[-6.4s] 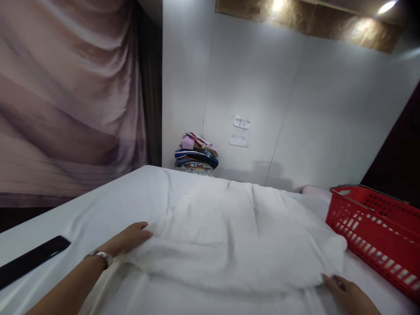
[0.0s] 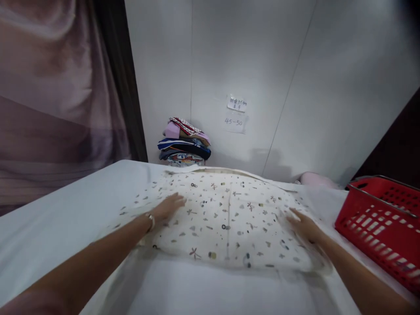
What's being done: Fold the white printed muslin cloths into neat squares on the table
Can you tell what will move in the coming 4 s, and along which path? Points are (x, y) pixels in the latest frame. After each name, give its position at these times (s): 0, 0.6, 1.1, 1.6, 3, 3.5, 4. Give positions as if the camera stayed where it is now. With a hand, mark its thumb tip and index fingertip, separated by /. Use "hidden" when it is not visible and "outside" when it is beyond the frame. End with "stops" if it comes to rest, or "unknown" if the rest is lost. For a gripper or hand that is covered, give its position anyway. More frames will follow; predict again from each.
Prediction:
white printed muslin cloth: (230, 219) (230, 222) (222, 240) (214, 259) (200, 252) (201, 250) (204, 302)
left hand: (187, 194)/(186, 190) (151, 241)/(169, 230) unknown
right hand: (291, 212)/(292, 206) (329, 272)/(310, 252) unknown

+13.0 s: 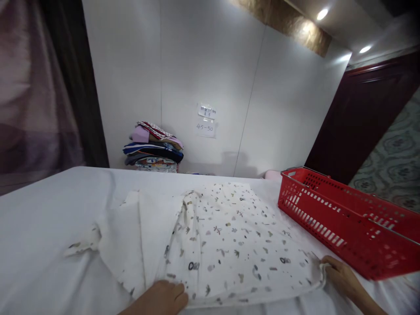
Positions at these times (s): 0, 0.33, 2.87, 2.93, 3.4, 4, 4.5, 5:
white printed muslin cloth: (210, 245) (205, 244) (202, 238) (202, 236) (195, 237) (181, 231) (173, 232) (173, 232)
right hand: (328, 268)/(323, 269) (286, 269)/(274, 255) unknown

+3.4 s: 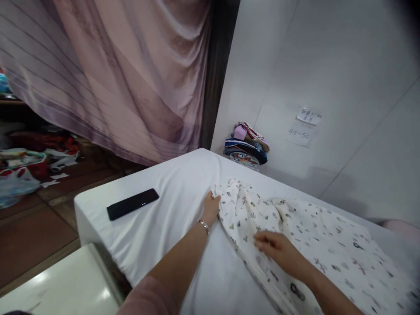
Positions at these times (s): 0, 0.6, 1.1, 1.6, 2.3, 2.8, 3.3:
white printed muslin cloth: (305, 249) (291, 234) (288, 231) (289, 231) (289, 231) (256, 230) (254, 238)
left hand: (222, 197)/(220, 191) (221, 195)/(221, 192) (215, 190)/(219, 194) (214, 191)/(218, 194) (207, 186)/(211, 191) (177, 224)/(178, 238) (179, 234)/(179, 250)
right hand: (259, 241)/(254, 245) (221, 190)/(220, 193) (220, 193)/(218, 196) (217, 193)/(216, 196) (234, 196)/(230, 194) (241, 188)/(239, 190) (221, 191)/(222, 190)

